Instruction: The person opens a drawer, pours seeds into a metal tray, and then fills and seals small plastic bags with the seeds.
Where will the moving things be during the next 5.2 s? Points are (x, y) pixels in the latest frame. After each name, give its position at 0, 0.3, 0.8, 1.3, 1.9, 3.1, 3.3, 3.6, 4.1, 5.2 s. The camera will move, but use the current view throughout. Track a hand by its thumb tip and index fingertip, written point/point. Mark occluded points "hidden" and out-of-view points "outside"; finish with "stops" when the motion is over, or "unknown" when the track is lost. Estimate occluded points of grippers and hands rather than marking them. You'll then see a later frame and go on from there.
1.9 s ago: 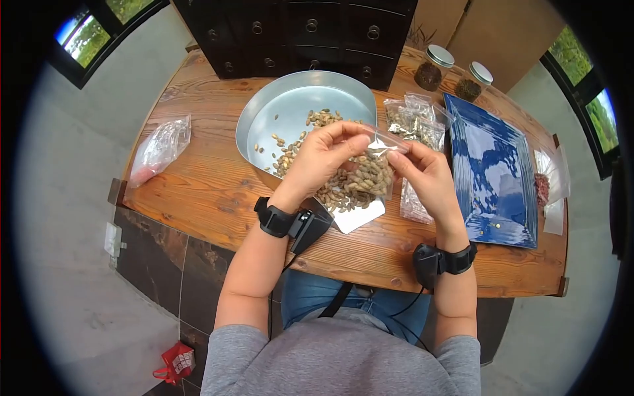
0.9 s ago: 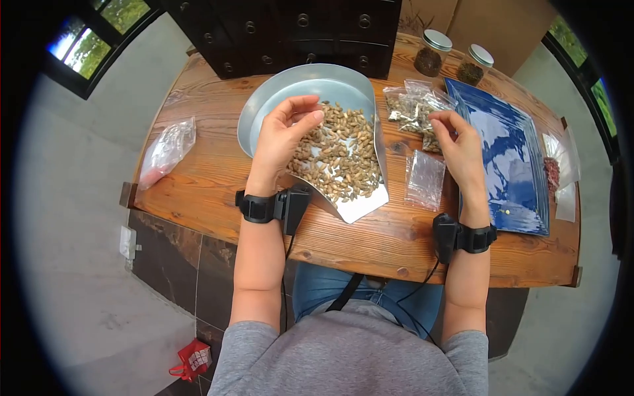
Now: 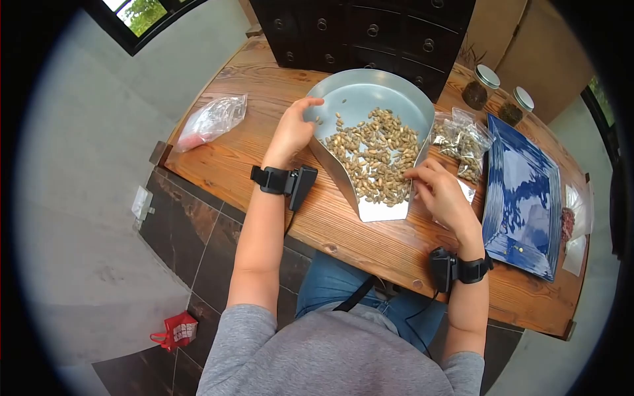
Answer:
left hand: (310, 125)/(321, 104) (299, 107)/(298, 93) (351, 129)/(340, 116) (332, 125)/(327, 124) (328, 99)/(335, 97) (376, 109)/(393, 108) (394, 122)/(413, 132) (380, 119)/(399, 128) (374, 123)/(386, 129) (333, 82)/(340, 72)
right hand: (417, 183)/(410, 177) (413, 182)/(405, 174) (414, 182)/(406, 176) (415, 183)/(407, 177) (415, 184)/(407, 177) (415, 184)/(406, 176) (415, 184)/(406, 176) (416, 184)/(407, 176) (415, 184)/(406, 176) (452, 211)/(456, 210)

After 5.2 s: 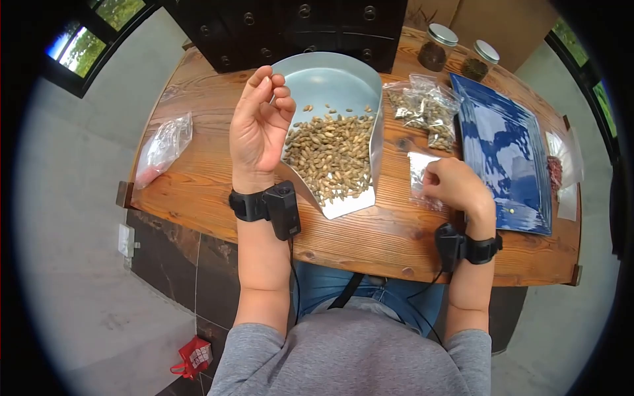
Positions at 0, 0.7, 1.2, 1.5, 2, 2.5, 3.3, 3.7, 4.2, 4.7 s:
small clear zip bag: (426, 176) (436, 157) (418, 157) (421, 158) (418, 165) (417, 175) (423, 183) (420, 175) (417, 167) (414, 161)
left hand: (260, 82)/(266, 68) (414, 165)/(412, 119) (421, 166)/(416, 125) (414, 164)/(407, 164) (414, 165)/(404, 147) (416, 166)/(408, 157) (418, 170)/(421, 182) (418, 166)/(418, 178) (406, 170)/(398, 180) (404, 170)/(397, 173)
right hand: (429, 188)/(433, 185) (451, 153)/(450, 156) (422, 157)/(420, 159) (436, 146)/(431, 147) (449, 157)/(448, 161) (444, 175)/(452, 177) (423, 176)/(431, 177) (421, 172)/(423, 173) (428, 166)/(431, 162) (427, 154)/(427, 147)

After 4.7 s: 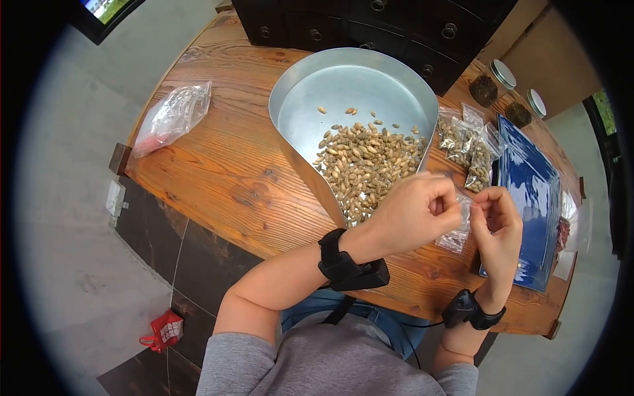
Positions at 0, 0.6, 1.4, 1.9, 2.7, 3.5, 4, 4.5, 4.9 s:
small clear zip bag: (462, 210) (455, 204) (388, 140) (333, 122) (360, 126) (379, 139) (370, 132) (341, 123) (358, 120)
left hand: (451, 217)/(443, 219) (461, 235)/(471, 173) (386, 102)/(401, 101) (342, 84)/(344, 72) (399, 135)/(387, 112) (406, 158)/(402, 127) (407, 149)/(399, 124) (352, 92)/(357, 67) (391, 126)/(382, 102)
right hand: (474, 205)/(477, 199) (469, 188)/(477, 186) (429, 187)/(428, 186) (391, 176)/(391, 141) (391, 135)/(390, 122) (396, 144)/(383, 119) (403, 132)/(392, 106) (382, 177)/(369, 153) (394, 131)/(389, 120)

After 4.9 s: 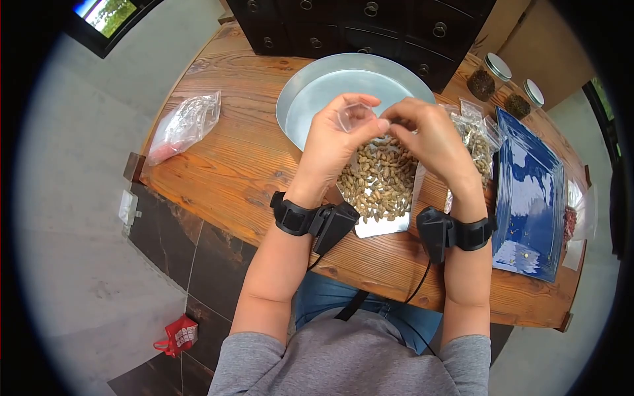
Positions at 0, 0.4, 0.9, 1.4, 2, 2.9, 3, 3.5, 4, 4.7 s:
small clear zip bag: (357, 121) (377, 138) (372, 132) (350, 138) (378, 141) (378, 140) (375, 134) (376, 118) (381, 128) (388, 126)
left hand: (387, 124)/(378, 102) (401, 156)/(397, 130) (401, 142)/(395, 121) (327, 127)/(352, 80) (404, 158)/(400, 133) (409, 163)/(403, 120) (410, 156)/(400, 116) (404, 136)/(374, 81) (374, 107)/(383, 102) (384, 111)/(397, 112)
right hand: (392, 129)/(387, 119) (408, 125)/(399, 109) (400, 121)/(391, 103) (371, 171)/(364, 156) (408, 123)/(404, 111) (392, 133)/(383, 120) (396, 123)/(389, 110) (399, 119)/(404, 113) (411, 107)/(410, 103) (412, 107)/(411, 106)

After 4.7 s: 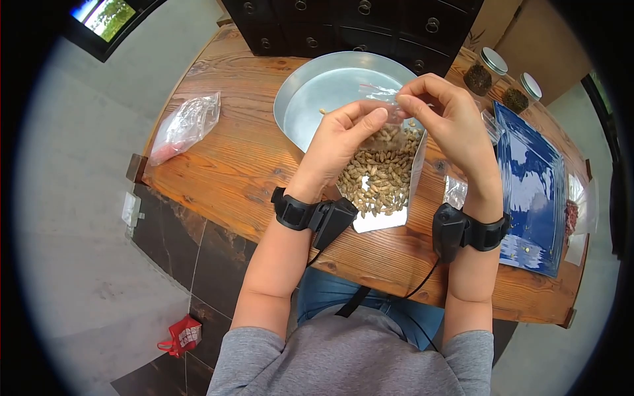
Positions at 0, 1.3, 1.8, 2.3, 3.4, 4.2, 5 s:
small clear zip bag: (381, 121) (364, 130) (371, 136) (369, 132) (384, 135) (388, 136) (386, 144)
left hand: (377, 106)/(391, 107) (401, 145)/(387, 122) (406, 154)/(399, 123) (403, 152)/(394, 102) (394, 120)/(397, 117) (396, 130)/(396, 124) (385, 115)/(388, 117)
right hand: (404, 101)/(404, 100) (399, 117)/(394, 110) (385, 131)/(379, 121) (395, 136)/(388, 125) (401, 104)/(399, 97) (413, 111)/(415, 114) (402, 119)/(406, 118)

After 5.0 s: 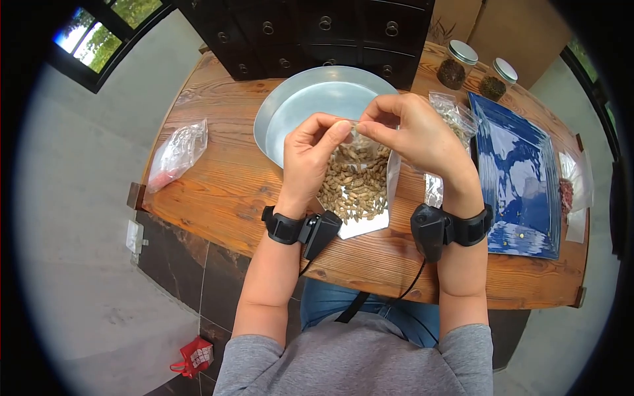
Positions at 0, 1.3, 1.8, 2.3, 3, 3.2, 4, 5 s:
small clear zip bag: (359, 151) (446, 141) (442, 147) stops
large clear plastic bag of zip bags: (178, 153) (178, 153) (178, 153) (178, 153) (178, 153) (174, 153) (209, 200) (242, 216)
left hand: (346, 126)/(351, 126) (294, 107)/(316, 104) (295, 105)/(316, 104) (308, 108)/(327, 108) (213, 123)/(201, 116) (184, 148)/(174, 147) (219, 227)/(216, 223) (202, 230)/(198, 215)
right hand: (363, 127)/(369, 124) (466, 124)/(469, 116) (447, 201)/(451, 188) (440, 211)/(444, 210) (440, 208)/(444, 208) (440, 205)/(446, 205) (230, 223)/(210, 206) (218, 222)/(219, 209)

